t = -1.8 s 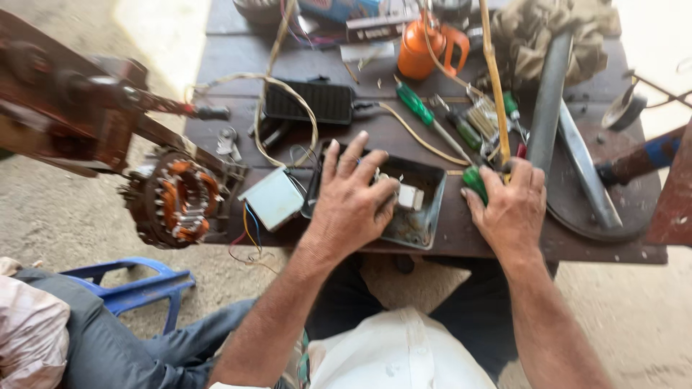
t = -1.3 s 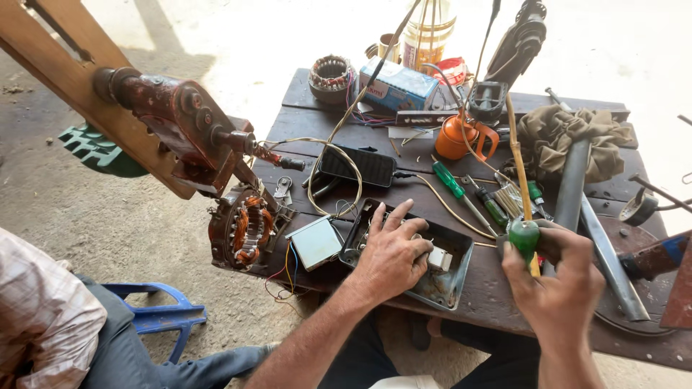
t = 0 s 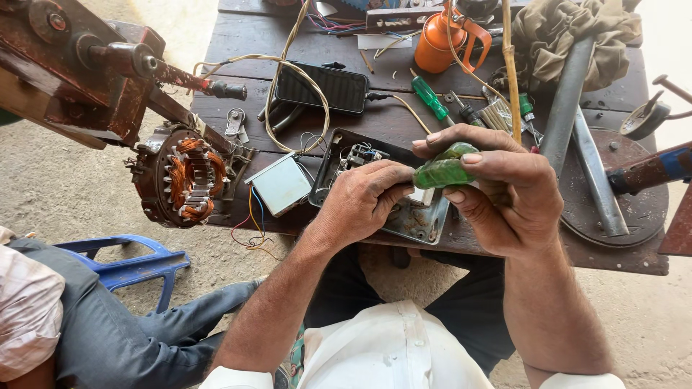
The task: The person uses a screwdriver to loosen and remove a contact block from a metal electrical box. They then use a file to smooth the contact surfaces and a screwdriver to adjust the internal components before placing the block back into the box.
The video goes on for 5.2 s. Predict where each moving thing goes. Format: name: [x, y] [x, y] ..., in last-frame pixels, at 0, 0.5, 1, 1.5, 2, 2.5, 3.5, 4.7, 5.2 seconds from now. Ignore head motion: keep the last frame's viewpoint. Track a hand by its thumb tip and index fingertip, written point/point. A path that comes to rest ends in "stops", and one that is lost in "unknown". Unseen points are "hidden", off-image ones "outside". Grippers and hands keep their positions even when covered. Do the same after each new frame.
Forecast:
large green-handled screwdriver: [441, 172] [437, 167] [430, 177] [459, 155] [432, 155] [437, 152] [443, 154] [447, 151] [445, 145]
left hand: [412, 190]/[416, 176] [422, 198]/[417, 175] [417, 191]/[419, 181] [411, 196]/[419, 169] [423, 191]/[423, 173] [417, 189]/[418, 176] [395, 203]/[414, 162] [396, 207]/[408, 164] [401, 205]/[412, 164]
right hand: [455, 195]/[473, 160] [441, 198]/[468, 162] [435, 207]/[441, 172] [434, 177]/[487, 132] [421, 170]/[442, 139] [421, 170]/[464, 135] [429, 178]/[449, 156] [422, 155]/[461, 127] [421, 177]/[465, 135]

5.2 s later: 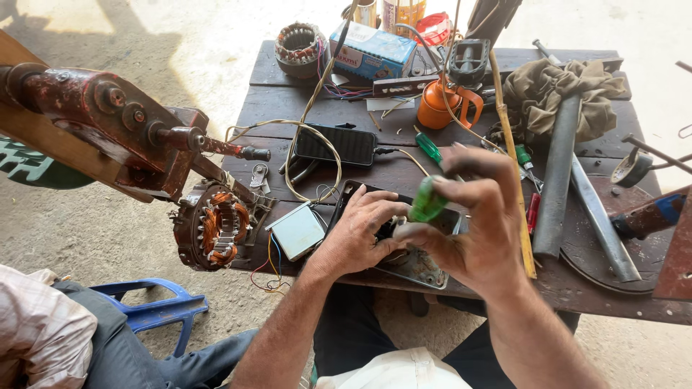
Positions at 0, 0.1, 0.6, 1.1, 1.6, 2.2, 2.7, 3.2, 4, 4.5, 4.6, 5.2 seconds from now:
large green-handled screwdriver: [426, 202] [416, 213] [429, 195] [416, 213] [420, 215] [433, 212] [441, 213] [441, 216] [444, 214] [428, 214] [433, 216] [415, 224]
left hand: [402, 251]/[410, 213] [402, 250]/[410, 214] [400, 251]/[407, 211] [401, 253]/[411, 216] [408, 241]/[410, 228] [397, 242]/[413, 216] [389, 244]/[408, 206] [388, 241]/[404, 206] [393, 249]/[410, 216] [390, 247]/[409, 194] stops
right hand: [408, 229]/[442, 193] [414, 235]/[428, 206] [404, 219]/[436, 189] [409, 239]/[426, 211] [435, 236]/[440, 208] [426, 216]/[450, 196] [415, 227]/[449, 200] [420, 216]/[455, 200] [435, 233]/[434, 208] [419, 212]/[418, 188] [434, 219]/[419, 206] [429, 190]/[422, 175]

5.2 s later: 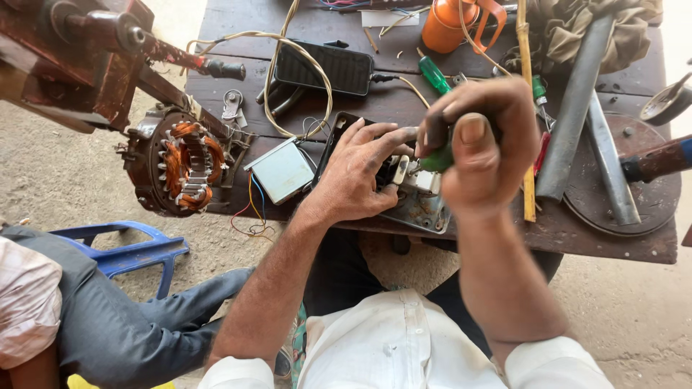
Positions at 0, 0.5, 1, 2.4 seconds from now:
large green-handled screwdriver: [446, 152] [462, 137] [460, 148] [539, 157]
right hand: [477, 101]/[458, 87] [501, 127]/[463, 114] [482, 112]/[450, 112] [638, 145]/[608, 145]

